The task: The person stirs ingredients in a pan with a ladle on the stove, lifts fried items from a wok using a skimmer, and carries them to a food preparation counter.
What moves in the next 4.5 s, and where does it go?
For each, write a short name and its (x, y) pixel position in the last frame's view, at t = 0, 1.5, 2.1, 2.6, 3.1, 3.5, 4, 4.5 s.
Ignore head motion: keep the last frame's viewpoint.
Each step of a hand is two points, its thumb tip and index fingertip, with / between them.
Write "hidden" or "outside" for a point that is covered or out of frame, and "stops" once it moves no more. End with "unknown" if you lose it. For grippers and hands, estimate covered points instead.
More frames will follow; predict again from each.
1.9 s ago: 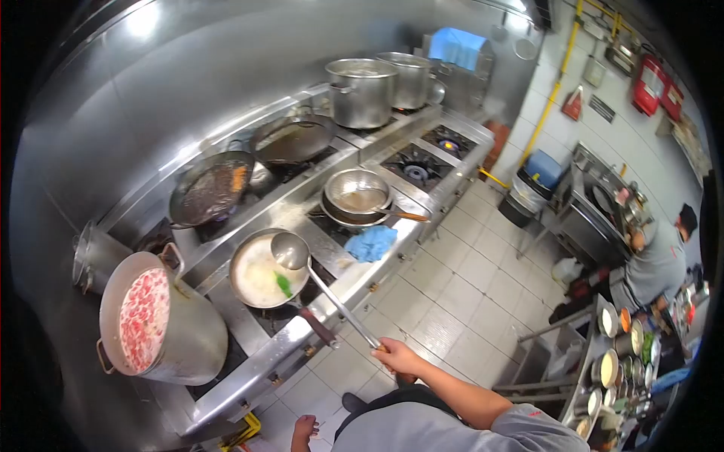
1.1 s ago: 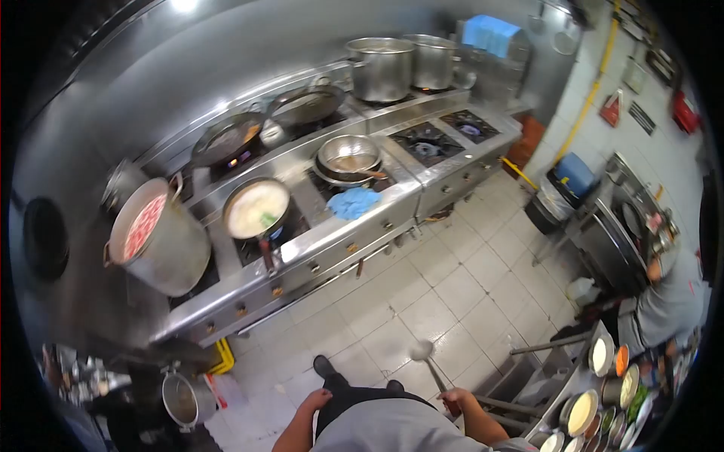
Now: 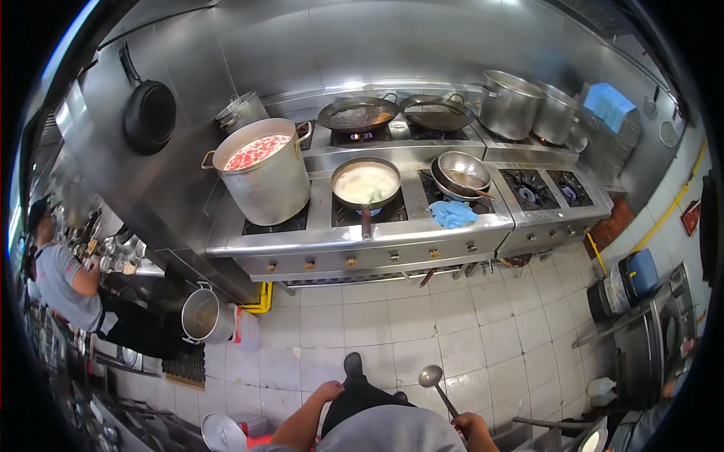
long steel ladle with wooden handle: (443, 397) (445, 407) (454, 405) (476, 413) (524, 391) (550, 382) (573, 369) (611, 327)
left hand: (344, 387)/(342, 387) (348, 389)/(345, 388) (352, 384)/(350, 383) (379, 374)/(376, 375) (431, 339)/(427, 340) (507, 290)/(504, 292) (538, 292)/(533, 294) (581, 282)/(577, 285)
right hand: (449, 422)/(451, 424) (448, 428)/(452, 432) (450, 425)/(452, 432) (467, 426)/(464, 432) (513, 409)/(513, 414) (537, 397)/(536, 400) (568, 376)/(566, 380) (607, 341)/(606, 344)

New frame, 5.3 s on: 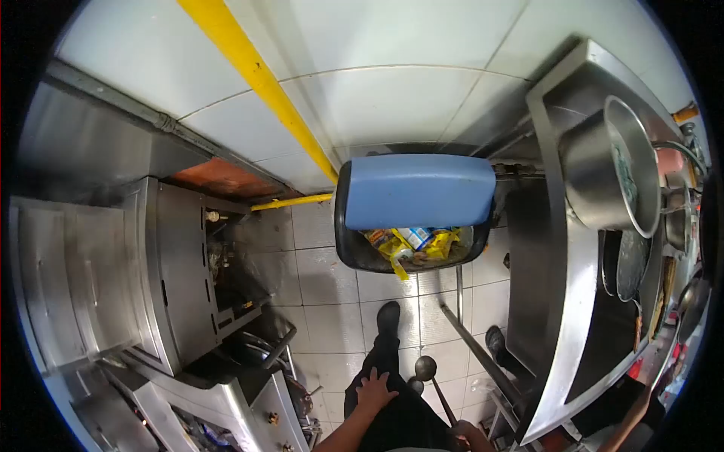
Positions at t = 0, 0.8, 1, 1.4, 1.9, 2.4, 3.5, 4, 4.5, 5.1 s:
long steel ladle with wooden handle: (440, 395) (445, 406) (450, 432) outside outside outside outside outside outside outside
left hand: (397, 391)/(387, 371) (394, 400)/(387, 383) (389, 413)/(386, 398) (372, 421)/(369, 416) (438, 441)/(436, 440) outside outside outside outside outside
right hand: (447, 429)/(453, 434) (447, 439)/(453, 439) outside outside outside outside outside outside outside outside

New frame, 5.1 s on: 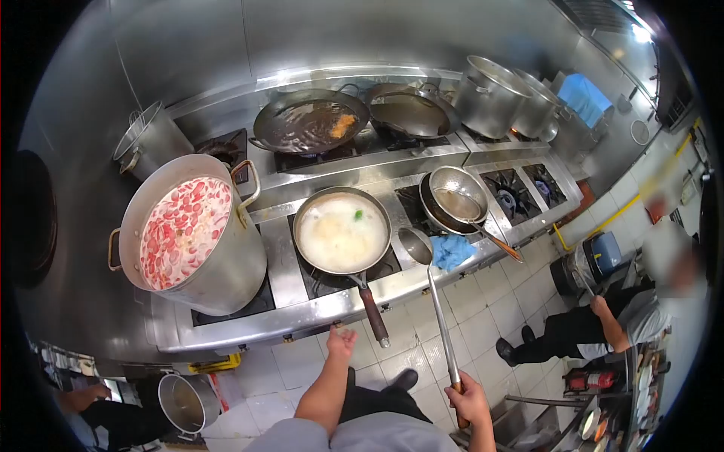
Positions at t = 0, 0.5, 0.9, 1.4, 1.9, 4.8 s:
long steel ladle with wooden handle: (439, 316) (465, 356) (463, 389) (450, 389) (403, 305) (371, 286)
left hand: (334, 325)/(345, 326) (363, 294)/(374, 302) (365, 306)/(364, 308) (345, 317)/(342, 317) (344, 315)/(342, 317) unknown
right hand: (448, 389)/(451, 374) (457, 425)/(462, 413) outside/(456, 442) outside/(433, 449) (415, 389)/(425, 367) unknown

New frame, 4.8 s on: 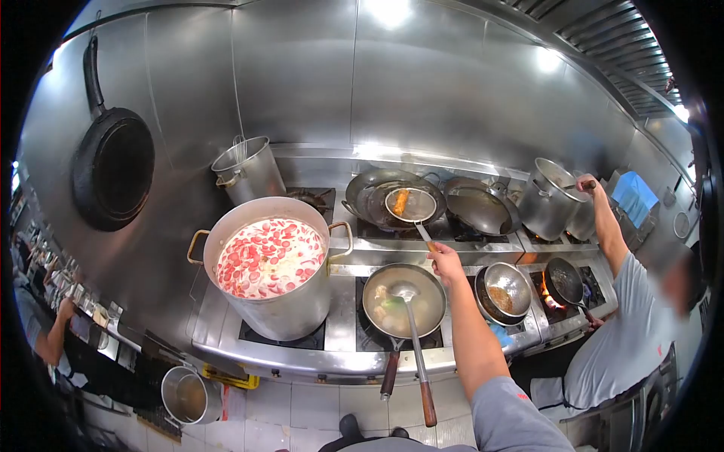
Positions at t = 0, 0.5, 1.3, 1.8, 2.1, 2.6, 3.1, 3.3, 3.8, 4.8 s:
mesh skimmer with wooden handle: hidden (449, 217) (508, 291) (507, 291) (507, 291) (507, 291) (507, 291) (507, 291) (508, 291) (525, 276)
golden fried food piece: hidden (437, 210) (497, 292) (497, 291) (497, 291) (497, 291) (497, 291) (497, 291) (499, 291) (519, 282)

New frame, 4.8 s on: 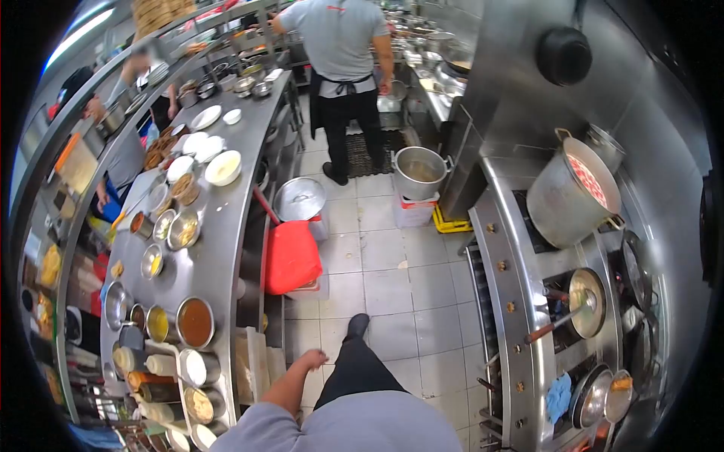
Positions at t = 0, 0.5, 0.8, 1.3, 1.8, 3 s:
mesh skimmer with wooden handle: (618, 397) (499, 261) (378, 163) (185, 165) (133, 205) (102, 248)
golden fried food piece: (621, 384) (485, 258) (340, 157) (154, 173) (115, 213) (106, 268)

